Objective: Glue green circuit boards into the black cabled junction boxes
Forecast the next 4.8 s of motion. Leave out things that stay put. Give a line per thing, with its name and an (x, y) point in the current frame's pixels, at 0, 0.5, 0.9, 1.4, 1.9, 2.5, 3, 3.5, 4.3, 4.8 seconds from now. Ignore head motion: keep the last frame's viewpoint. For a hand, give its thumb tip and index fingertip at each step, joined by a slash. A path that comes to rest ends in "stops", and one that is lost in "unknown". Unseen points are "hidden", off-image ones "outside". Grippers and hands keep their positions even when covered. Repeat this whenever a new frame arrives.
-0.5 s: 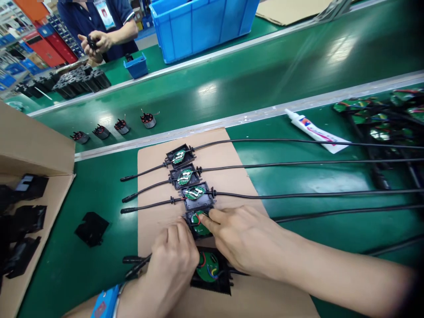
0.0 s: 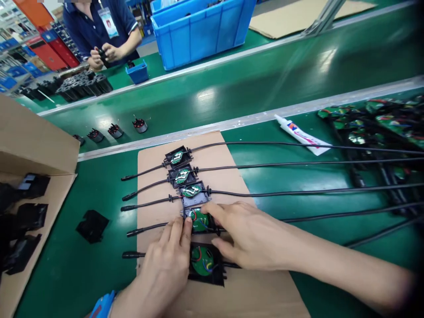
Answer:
black cabled junction box with green circuit board: (199, 220) (198, 218) (198, 218) (195, 210) hidden hidden hidden (197, 220) stops
open cardboard box: (30, 181) (30, 181) (30, 181) (30, 181) outside outside outside outside (28, 170) (28, 170)
left hand: (174, 244)/(188, 219) (195, 231)/(203, 228) (188, 229)/(203, 232) (204, 225)/(204, 223) (51, 165)/(22, 160) (74, 171)/(61, 167) (69, 172)/(59, 171) (66, 172)/(59, 170) (84, 199)/(79, 186) (170, 199)/(173, 194)
right hand: (218, 233)/(208, 220) (221, 220)/(219, 229) (224, 222)/(224, 232) unknown

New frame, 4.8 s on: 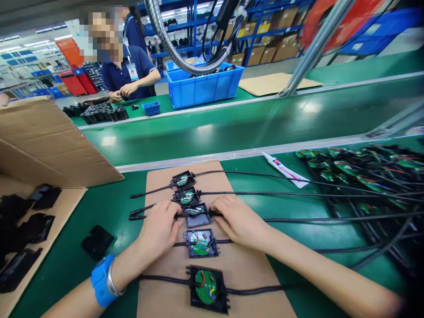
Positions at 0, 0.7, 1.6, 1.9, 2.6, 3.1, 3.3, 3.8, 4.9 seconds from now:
black plastic housing: (98, 242) (98, 242) (98, 242) (98, 242) (98, 242) (98, 242) (98, 242) (98, 242) (101, 228)
left hand: (177, 219)/(180, 214) (187, 218)/(189, 214) (180, 213)/(185, 218) (183, 218)/(181, 229) (175, 220)/(180, 217) (182, 227)/(192, 211) (192, 225)/(200, 222) (190, 227)/(204, 220) (93, 220)/(95, 221)
right hand: (218, 216)/(212, 215) (225, 219)/(212, 222) (208, 224)/(201, 224) (208, 227)/(203, 225) (207, 227)/(204, 227) (219, 225)/(208, 220) (221, 220)/(216, 219) (219, 215)/(218, 221) (141, 216)/(141, 213)

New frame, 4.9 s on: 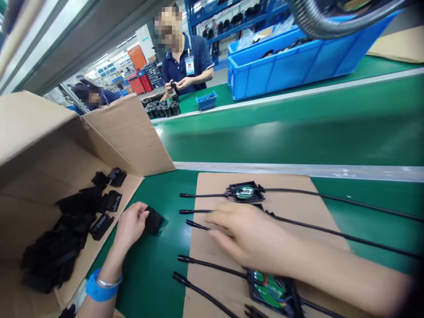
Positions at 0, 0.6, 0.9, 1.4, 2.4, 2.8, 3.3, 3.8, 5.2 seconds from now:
black plastic housing: (154, 220) (174, 163) (174, 162) (176, 165) stops
left hand: (148, 211)/(150, 212) (160, 190)/(159, 187) (158, 190)/(158, 187) (205, 223)/(212, 222) (234, 215)/(235, 222) (234, 214)/(236, 220) (231, 215)/(233, 226) (248, 226)/(257, 229) (239, 228)/(267, 221)
right hand: (196, 229)/(194, 223) (173, 160)/(177, 157) (172, 160)/(177, 158) (292, 218)/(284, 223) (283, 228)/(272, 225) (272, 232)/(263, 229) (271, 233)/(270, 237) (297, 239)/(282, 230) (282, 230)/(287, 242)

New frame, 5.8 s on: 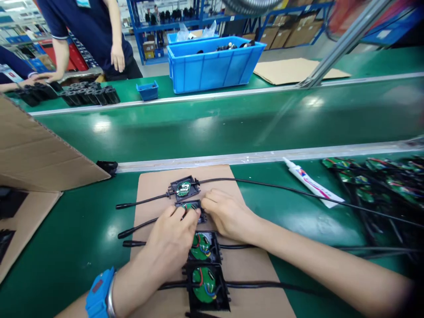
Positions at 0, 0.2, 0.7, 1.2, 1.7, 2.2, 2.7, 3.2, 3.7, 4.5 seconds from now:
left hand: (184, 231)/(200, 213) (170, 208)/(182, 197) (167, 191)/(168, 195) (169, 191)/(170, 194) (167, 191)/(172, 194) (168, 201)/(170, 206) (179, 203)/(186, 202) (178, 206)/(187, 204) (177, 207)/(190, 199) (177, 202)/(194, 194)
right hand: (210, 208)/(207, 215) (208, 188)/(202, 188) (205, 185)/(207, 190) (198, 187)/(192, 190) (199, 201)/(194, 201) (197, 201)/(194, 202) (203, 197)/(191, 193) (202, 191)/(202, 198) (203, 191)/(204, 196) (201, 190)/(199, 195)

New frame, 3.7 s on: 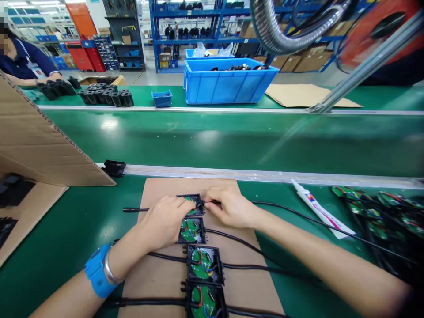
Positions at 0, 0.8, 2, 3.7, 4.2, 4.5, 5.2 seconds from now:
black cabled junction box with green circuit board: (205, 301) (205, 301) (201, 313) hidden hidden hidden hidden
left hand: (181, 216)/(195, 210) (181, 211)/(199, 205) outside (46, 239)/(57, 218) outside (11, 275)/(23, 248) outside
right hand: (208, 204)/(209, 209) (207, 202)/(204, 208) outside (121, 214)/(116, 215) outside (64, 228)/(55, 234) outside

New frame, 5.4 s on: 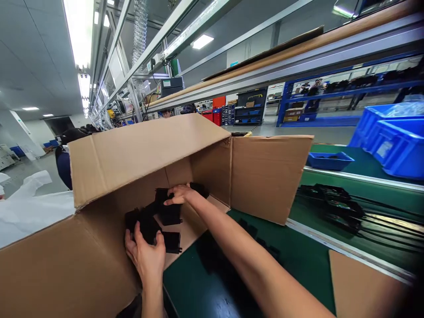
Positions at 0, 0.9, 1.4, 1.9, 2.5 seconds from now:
handful of black plastic housings: (158, 221) (206, 249) (216, 269) stops
handful of black plastic housings: hidden (165, 207) (168, 207) (172, 207) (185, 227)
left hand: (156, 229)/(140, 221) (201, 252)/(190, 228) (146, 208)/(133, 209) unknown
right hand: (167, 203)/(170, 196) (213, 247)/(209, 239) (184, 189)/(185, 185) (179, 191)/(178, 188) (183, 205)/(188, 211)

